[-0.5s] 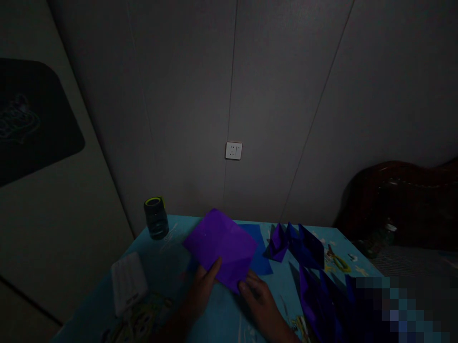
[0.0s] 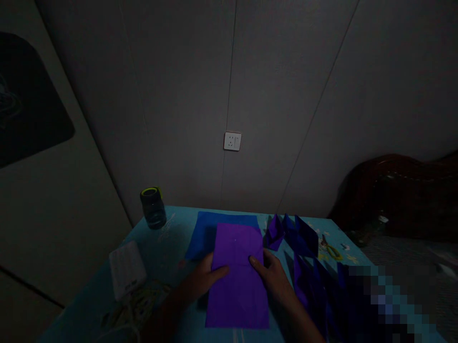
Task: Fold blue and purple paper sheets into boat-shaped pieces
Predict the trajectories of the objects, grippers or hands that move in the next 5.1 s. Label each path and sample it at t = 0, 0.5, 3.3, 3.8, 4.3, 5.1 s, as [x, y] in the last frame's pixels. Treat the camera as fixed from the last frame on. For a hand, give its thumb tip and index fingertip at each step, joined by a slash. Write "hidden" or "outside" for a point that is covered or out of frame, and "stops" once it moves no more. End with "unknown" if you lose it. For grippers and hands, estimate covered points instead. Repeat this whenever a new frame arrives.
purple paper sheet: [238, 272] [239, 267] [250, 316] [251, 306] [243, 320] outside
left hand: [229, 266]/[230, 252] [221, 251]/[225, 241] unknown
right hand: [252, 255]/[249, 249] [255, 255]/[253, 251] [261, 341]/[263, 315] [278, 337]/[274, 332] [268, 327]/[261, 299] outside

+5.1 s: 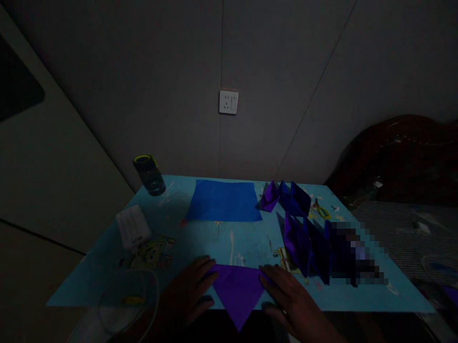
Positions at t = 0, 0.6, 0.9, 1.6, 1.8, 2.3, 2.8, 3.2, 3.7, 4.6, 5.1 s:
purple paper sheet: [238, 290] [239, 216] [234, 194] [241, 199] [235, 200] [239, 199] [237, 197] [240, 197] [237, 198] [231, 216] [238, 221]
left hand: [207, 298]/[219, 276] [208, 215]/[207, 212] [214, 200]/[209, 194] [215, 203]/[217, 206] [209, 202]/[211, 203] [214, 201]/[211, 196] [213, 202]/[208, 197] [217, 207]/[216, 204] [234, 225]/[245, 216] [223, 215]/[227, 210] [226, 213]/[223, 200]
right hand: [270, 305]/[259, 281] [266, 224]/[272, 221] [256, 203]/[260, 202] [263, 206]/[264, 200] [261, 207]/[257, 205] [267, 206]/[267, 199] [256, 210]/[256, 203] [261, 212]/[259, 203] [242, 219]/[240, 213] [240, 227]/[238, 218] [253, 212]/[254, 205]

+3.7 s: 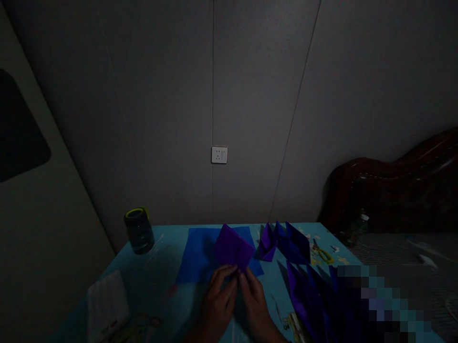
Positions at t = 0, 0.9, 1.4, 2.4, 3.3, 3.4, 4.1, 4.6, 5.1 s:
purple paper sheet: [234, 249] [229, 272] [237, 278] [230, 270] [225, 277] [222, 274] [235, 284] [236, 289] [232, 282]
left hand: [233, 286]/[244, 272] [220, 273]/[224, 265] [223, 270]/[219, 252] [218, 267]/[217, 262] unknown
right hand: [242, 276]/[239, 267] [240, 288]/[237, 275] [252, 265]/[252, 255] [244, 278]/[241, 258] [247, 294]/[234, 272] [244, 293]/[235, 270] [247, 272]/[242, 271] [251, 277]/[243, 276] [238, 288]/[239, 279]

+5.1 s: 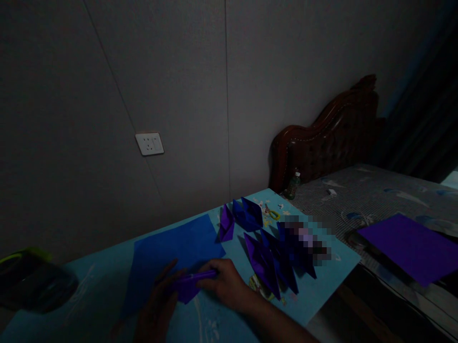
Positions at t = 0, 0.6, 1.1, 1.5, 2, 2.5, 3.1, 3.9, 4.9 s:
purple paper sheet: [188, 285] [183, 279] [183, 288] [185, 294] [196, 270] [186, 280] [194, 292] [195, 272] [194, 301]
left hand: [176, 289]/[179, 275] [191, 285]/[172, 262] [185, 286]/[178, 264] [183, 288]/[177, 266] [176, 285]/[182, 269] [184, 284]/[181, 269] [193, 294]/[192, 278] [172, 290]/[169, 289] [201, 293]/[206, 295]
right hand: [195, 287]/[196, 278] [190, 296]/[189, 292] [183, 321]/[186, 289] [188, 307]/[187, 284] [209, 265]/[203, 267] [200, 279]/[191, 277] [194, 288]/[192, 283] [221, 251]/[221, 249] [197, 272]/[201, 279]

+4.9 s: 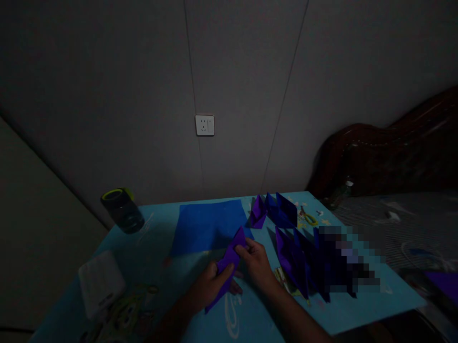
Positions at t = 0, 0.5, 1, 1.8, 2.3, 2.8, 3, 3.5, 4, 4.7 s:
purple paper sheet: [228, 265] [230, 258] [235, 250] [230, 247] [225, 252] [223, 263] [227, 265] [221, 256] [264, 263] [275, 266]
left hand: [235, 262]/[237, 265] [237, 260]/[240, 279] [242, 263]/[239, 281] [241, 262]/[237, 283] [223, 253]/[222, 242] [229, 258]/[222, 238] [229, 256]/[221, 237] [226, 250]/[215, 235] [222, 257]/[225, 246] [208, 252]/[210, 247]
right hand: [236, 243]/[236, 251] [242, 240]/[238, 256] [245, 239]/[241, 250] [239, 244]/[234, 257] [235, 243]/[227, 242] [231, 249]/[230, 233] [234, 247]/[229, 232] [225, 305]/[224, 282] [293, 315]/[272, 294] [251, 327]/[237, 310]

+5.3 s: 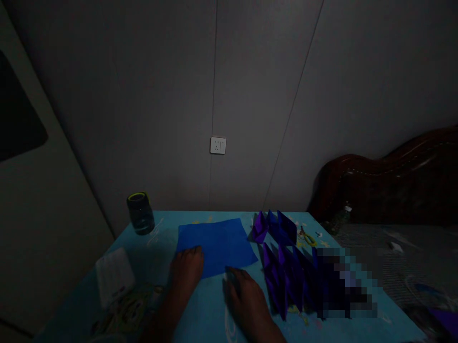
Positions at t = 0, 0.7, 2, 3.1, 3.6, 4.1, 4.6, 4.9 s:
blue paper sheet: [215, 246] [210, 291] [210, 289] [214, 292] [230, 276] [233, 276] [225, 304] [223, 310]
left hand: [201, 254]/[202, 254] [197, 338]/[206, 318] outside/[176, 330] [203, 317]/[207, 299] unknown
right hand: [232, 282]/[228, 268] [233, 309]/[227, 291] [249, 319]/[240, 310] outside/[222, 335] [252, 314]/[244, 314] [223, 329]/[216, 305] [241, 285]/[245, 263] [242, 293]/[233, 292]

